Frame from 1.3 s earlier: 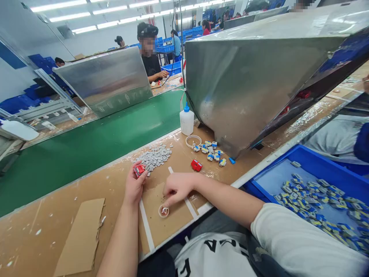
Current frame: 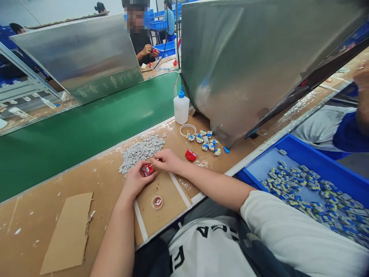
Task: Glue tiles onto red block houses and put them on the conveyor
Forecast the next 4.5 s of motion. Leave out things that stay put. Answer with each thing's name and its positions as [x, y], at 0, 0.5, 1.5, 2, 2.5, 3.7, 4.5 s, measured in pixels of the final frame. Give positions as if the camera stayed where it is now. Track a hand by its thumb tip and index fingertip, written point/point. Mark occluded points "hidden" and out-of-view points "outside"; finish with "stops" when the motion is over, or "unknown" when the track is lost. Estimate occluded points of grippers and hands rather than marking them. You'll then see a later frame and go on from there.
red block house: [148, 169] [147, 170] [146, 169] [138, 167] [140, 164] [132, 180] [138, 169]
thin glue applicator stick: [153, 163] [153, 163] [152, 163] [156, 203] [160, 200] stops
left hand: [157, 173]/[151, 166] [156, 172]/[150, 165] [156, 172]/[149, 166] [150, 165]/[142, 160] [150, 165]/[142, 160] [123, 166]/[142, 177] unknown
right hand: [152, 161]/[163, 164] [152, 159]/[163, 162] [149, 162]/[160, 164] [154, 203]/[166, 198] [182, 135]/[181, 140] [137, 178]/[134, 172] [137, 173]/[130, 159]

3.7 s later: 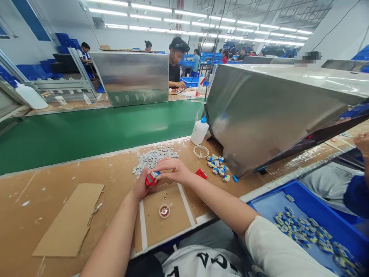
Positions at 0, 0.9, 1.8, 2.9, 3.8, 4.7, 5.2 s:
red block house: [150, 180] [154, 171] [172, 179] stops
blue and yellow roof piece: [155, 175] hidden [171, 172] [172, 172] [172, 173] [172, 172] [170, 174]
right hand: [156, 179]/[152, 173] [152, 176]/[150, 160] [161, 192]/[170, 183] [159, 197]/[173, 183] [161, 199]/[174, 182] [159, 198]/[172, 182] [156, 190]/[165, 177]

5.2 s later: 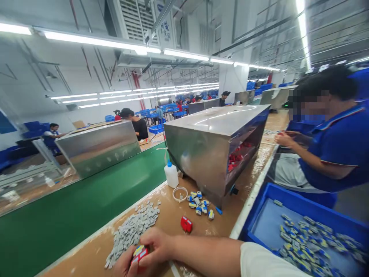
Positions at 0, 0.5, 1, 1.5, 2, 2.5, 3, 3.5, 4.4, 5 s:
red block house: [141, 255] [135, 261] outside outside [98, 237] [114, 184] [136, 184] stops
red block house: [186, 225] [186, 225] [186, 225] [186, 225] [186, 224] [186, 223] [185, 222] [139, 252] [129, 254] [139, 263]
thin glue applicator stick: outside outside outside outside outside outside outside outside outside [147, 256]
blue and yellow roof piece: [138, 250] [133, 256] outside [108, 272] [100, 230] [114, 181] [137, 180] stops
left hand: [138, 261]/[143, 257] [137, 253]/[143, 254] [140, 264]/[141, 267] [140, 264]/[139, 268] [124, 241]/[114, 234] [134, 241]/[135, 249] [137, 239]/[138, 245] [143, 247]/[148, 240] [126, 231]/[137, 245] [139, 240]/[144, 257]
right hand: outside/[149, 250] [136, 268]/[150, 248] [143, 262]/[151, 258] [141, 264]/[150, 254] [122, 231]/[122, 229] [121, 183]/[124, 181] [186, 231]/[187, 220] [143, 251]/[131, 241] outside [147, 248]/[159, 252]

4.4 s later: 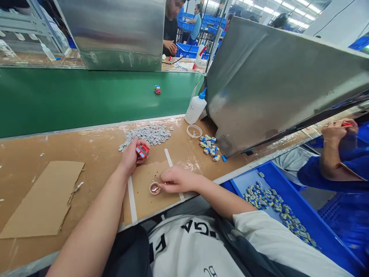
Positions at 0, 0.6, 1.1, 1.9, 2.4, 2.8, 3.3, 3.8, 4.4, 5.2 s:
red block house: [141, 152] [148, 160] [150, 160] [141, 151] [142, 148] [146, 149] [148, 147] [148, 150] [149, 152] [149, 154]
thin glue applicator stick: [157, 185] [155, 159] [155, 160] [157, 186] stops
small grey tile: hidden hidden hidden hidden [153, 139] [148, 145] [149, 145] hidden hidden hidden
left hand: [140, 135]/[147, 149] [149, 146]/[151, 159] [150, 147]/[151, 159] [143, 145]/[144, 147] [142, 143]/[145, 145] [145, 142]/[148, 146] [146, 141]/[149, 147] [143, 142]/[148, 148] [143, 145]/[146, 152] [145, 145]/[148, 155]
right hand: [160, 189]/[173, 186] [160, 155]/[169, 161] [159, 156]/[169, 161] [157, 143]/[158, 142] [153, 139]/[152, 141] [149, 147]/[147, 147] [151, 145]/[154, 147] [150, 149]/[152, 151] [149, 153]/[152, 155] [150, 159]/[153, 162]

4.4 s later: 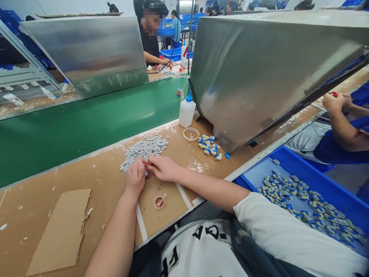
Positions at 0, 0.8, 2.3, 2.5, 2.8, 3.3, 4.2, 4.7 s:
red block house: [146, 168] [146, 171] [143, 158] [144, 161] [146, 165] [151, 168] [153, 169] [154, 169]
thin glue applicator stick: [162, 199] [162, 199] [162, 199] [161, 199] [159, 199] [162, 176] [158, 165] [158, 163]
left hand: [140, 161]/[146, 167] [143, 161]/[148, 169] [145, 158]/[143, 154] unknown
right hand: [149, 167]/[151, 169] [150, 173]/[154, 176] [162, 200]/[173, 194] [158, 200]/[168, 197] [157, 197]/[167, 198] [165, 174]/[176, 177] [160, 167]/[168, 170] [161, 162]/[170, 166]

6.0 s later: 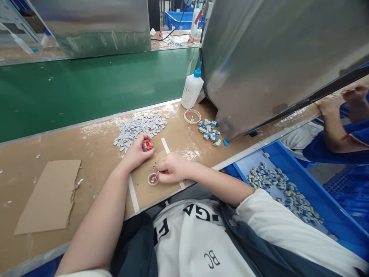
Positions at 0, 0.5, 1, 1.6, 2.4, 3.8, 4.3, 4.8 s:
red block house: [148, 145] [148, 146] [148, 146] [149, 146] [149, 146] [143, 139] [140, 140] [146, 141]
thin glue applicator stick: [155, 175] [156, 144] [155, 145] [154, 142] [155, 144] [157, 179] stops
blue and yellow roof piece: hidden hidden hidden hidden hidden hidden [195, 124] [145, 137]
left hand: [154, 150]/[151, 141] [154, 151]/[152, 143] [153, 151]/[153, 143] [154, 151]/[153, 144] [154, 152]/[153, 144] [154, 143]/[147, 132] [151, 141]/[144, 131] [149, 147]/[142, 129]
right hand: [159, 174]/[169, 174] [161, 142]/[172, 147] [159, 144]/[169, 148] [156, 141]/[167, 146] [159, 142]/[169, 147] [173, 157]/[180, 154] [191, 130]/[191, 127] [142, 146]/[147, 138]

